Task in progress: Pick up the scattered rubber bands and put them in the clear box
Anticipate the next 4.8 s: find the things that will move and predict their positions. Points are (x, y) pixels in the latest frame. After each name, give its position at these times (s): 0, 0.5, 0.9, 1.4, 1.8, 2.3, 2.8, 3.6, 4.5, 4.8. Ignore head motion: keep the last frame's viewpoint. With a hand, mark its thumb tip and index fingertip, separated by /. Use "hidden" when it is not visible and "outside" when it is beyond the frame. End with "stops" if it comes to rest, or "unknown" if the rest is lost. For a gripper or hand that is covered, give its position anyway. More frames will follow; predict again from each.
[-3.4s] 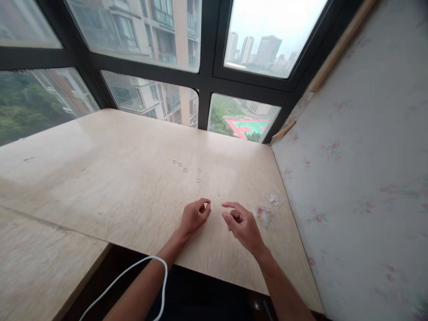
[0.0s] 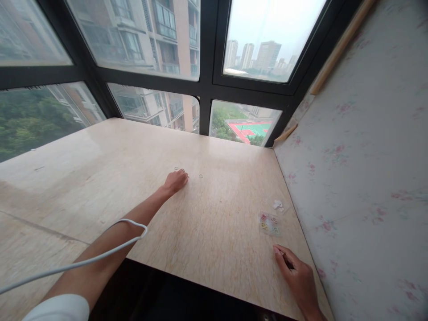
small dark rubber band: (187, 176) (183, 182) (184, 183) (226, 191) (267, 211) hidden hidden hidden hidden hidden
small dark rubber band: (201, 176) (201, 176) (201, 176) (201, 176) (201, 176) (201, 176) (201, 176) (201, 178) (252, 202) hidden
left hand: (187, 177)/(184, 182) (182, 182)/(180, 185) (184, 185)/(183, 186) (228, 191)/(225, 191) (269, 214)/(267, 213) (270, 217)/(272, 217) (222, 204)/(225, 204) (215, 206)/(219, 205) (214, 200)/(216, 200) (215, 199)/(216, 199)
right hand: (277, 251)/(273, 249) (278, 253)/(274, 249) (281, 254)/(275, 250) (281, 252)/(274, 250) (283, 252)/(276, 249) (285, 251)/(277, 249) (271, 245)/(266, 242) (202, 179)/(203, 181) (252, 195)/(253, 200) (291, 219)/(290, 225)

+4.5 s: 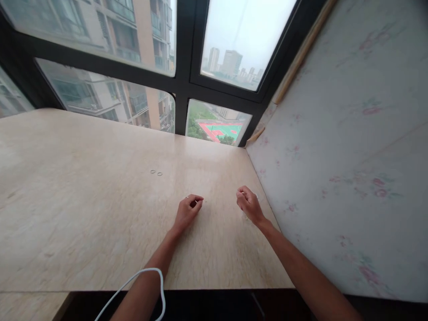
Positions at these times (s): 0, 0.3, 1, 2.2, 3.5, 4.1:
small dark rubber band: (160, 174) (160, 174) (160, 174) (161, 176) (234, 193) (257, 213)
left hand: (201, 202)/(204, 201) (202, 201)/(203, 201) (202, 201)/(203, 202) (161, 177)/(160, 181) (237, 193)/(234, 193) (258, 214)/(260, 216)
right hand: (238, 192)/(238, 197) (270, 208)/(269, 213) (261, 235)/(256, 234) (255, 247)/(250, 242) (259, 242)/(252, 241) (259, 242)/(252, 241)

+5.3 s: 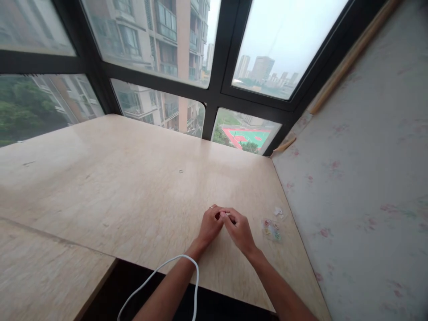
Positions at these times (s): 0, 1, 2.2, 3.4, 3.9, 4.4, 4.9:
small dark rubber band: (181, 170) (182, 180) (273, 225) hidden hidden hidden hidden
clear box lid with white label: (279, 212) (279, 212) (279, 212) (279, 212) (279, 212) (278, 208) (293, 220)
right hand: (223, 213)/(219, 213) (183, 181)/(186, 183) (275, 220)/(277, 227) (285, 249)/(283, 251) (293, 223)/(291, 219) (275, 211)/(280, 207) (306, 213)/(282, 209)

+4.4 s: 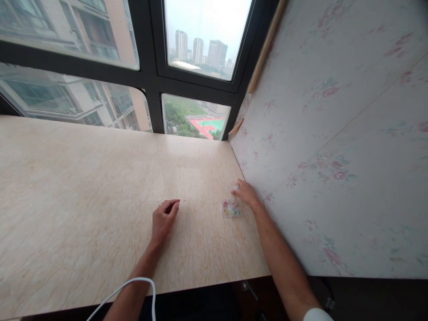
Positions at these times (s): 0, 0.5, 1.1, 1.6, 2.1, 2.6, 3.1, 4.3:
clear box lid with white label: (236, 188) (242, 197) (234, 209) (237, 207) (234, 207) stops
left hand: (178, 203)/(180, 203) (180, 205)/(181, 203) (230, 222)/(229, 194) (233, 215)/(231, 194) (229, 214)/(227, 196) stops
right hand: (233, 192)/(235, 187) (248, 188)/(231, 190) (238, 218)/(234, 195) (241, 219)/(240, 193) (237, 213)/(238, 194) stops

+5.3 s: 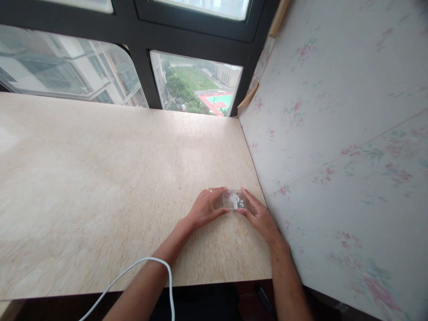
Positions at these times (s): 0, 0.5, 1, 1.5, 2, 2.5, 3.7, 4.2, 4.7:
left hand: (230, 211)/(229, 189) (230, 210)/(230, 190) (229, 212)/(228, 190) (230, 215)/(226, 188) (210, 211)/(208, 193) (129, 222)/(134, 222) (130, 220)/(136, 218) (130, 218)/(136, 217) (131, 216)/(137, 214)
right hand: (239, 208)/(241, 188) (240, 207)/(240, 190) (237, 205)/(239, 191) (239, 206)/(239, 193) (213, 224)/(212, 209) (163, 218)/(169, 233) (165, 221)/(169, 238) stops

